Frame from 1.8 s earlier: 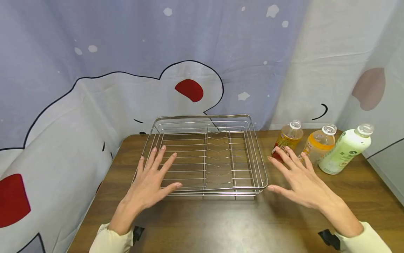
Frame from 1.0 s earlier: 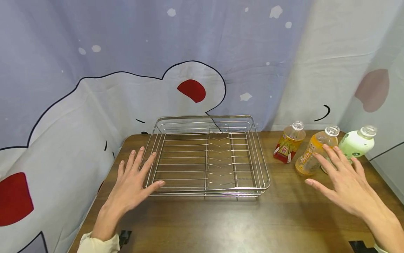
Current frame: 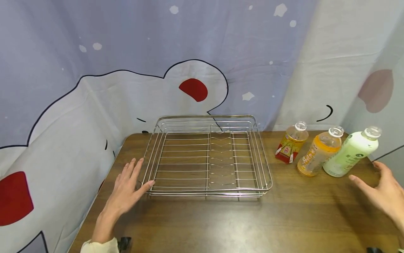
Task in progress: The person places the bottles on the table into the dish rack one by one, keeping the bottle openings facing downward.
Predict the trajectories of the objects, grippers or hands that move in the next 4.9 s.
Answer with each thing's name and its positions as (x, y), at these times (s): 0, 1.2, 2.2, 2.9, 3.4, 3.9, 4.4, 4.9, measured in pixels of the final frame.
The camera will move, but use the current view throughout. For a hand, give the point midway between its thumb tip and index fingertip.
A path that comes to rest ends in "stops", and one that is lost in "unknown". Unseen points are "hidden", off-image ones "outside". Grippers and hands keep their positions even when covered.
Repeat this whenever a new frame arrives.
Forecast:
green-labelled plastic bottle: (351, 153) (351, 153) (351, 152) (365, 149) (372, 140) (367, 134) (338, 128) (305, 129)
right hand: (361, 166) (341, 163) (340, 161) (353, 160) (363, 150) (359, 144) (338, 140) (313, 138)

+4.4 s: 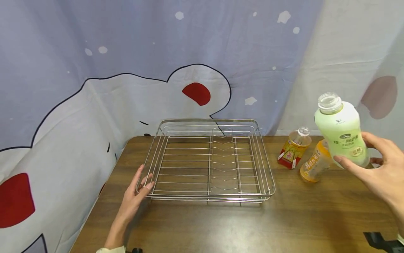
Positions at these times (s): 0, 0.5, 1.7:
green-labelled plastic bottle: (343, 134) (311, 134) (259, 142)
left hand: (146, 173) (146, 172) (170, 156)
right hand: (342, 146) (316, 143) (272, 145)

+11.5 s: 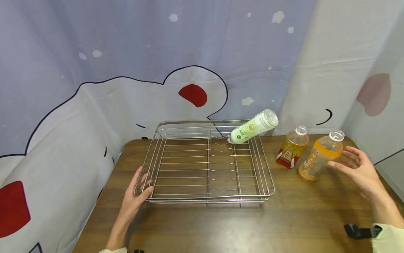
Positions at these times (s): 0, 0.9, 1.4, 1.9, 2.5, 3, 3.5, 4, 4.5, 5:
clear bottle with orange label: (321, 157) (319, 157) (328, 156) (341, 154) (338, 149) (329, 143) (311, 142) (286, 149) (260, 158) (248, 168)
left hand: (146, 175) (145, 176) (145, 176) (146, 175) (146, 175) (142, 172) (149, 165) (171, 161) (200, 161) (220, 165)
right hand: (334, 152) (308, 163) (315, 163) (323, 158) (321, 155) (314, 151) (299, 150) (280, 150) (267, 156) (257, 163)

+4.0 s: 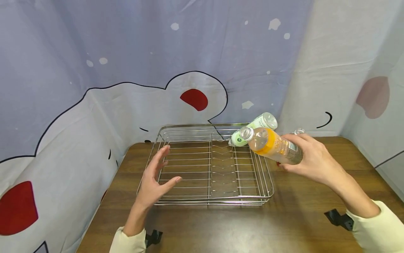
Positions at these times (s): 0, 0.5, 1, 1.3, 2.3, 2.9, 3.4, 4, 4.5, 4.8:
clear bottle with orange label: (273, 145) (252, 156) (242, 167) (240, 170) (237, 169) (243, 167) (245, 171) (248, 171) (274, 152) (282, 145)
left hand: (172, 162) (201, 162) (220, 166) (224, 172) (218, 171) (209, 172) (211, 176) (212, 174) (170, 165) (149, 168)
right hand: (278, 152) (265, 157) (256, 165) (254, 166) (253, 164) (282, 160) (275, 163) (274, 164) (299, 150) (307, 142)

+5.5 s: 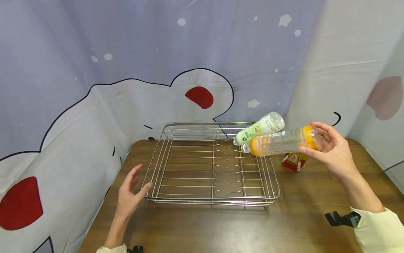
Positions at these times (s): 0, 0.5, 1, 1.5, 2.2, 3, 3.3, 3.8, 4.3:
clear bottle with orange label: (282, 142) (276, 143) (270, 146) (266, 147) (266, 147) (267, 148) stops
right hand: (301, 137) (290, 136) (279, 138) (274, 138) (276, 137) (277, 140) (277, 142) (285, 145) (320, 140)

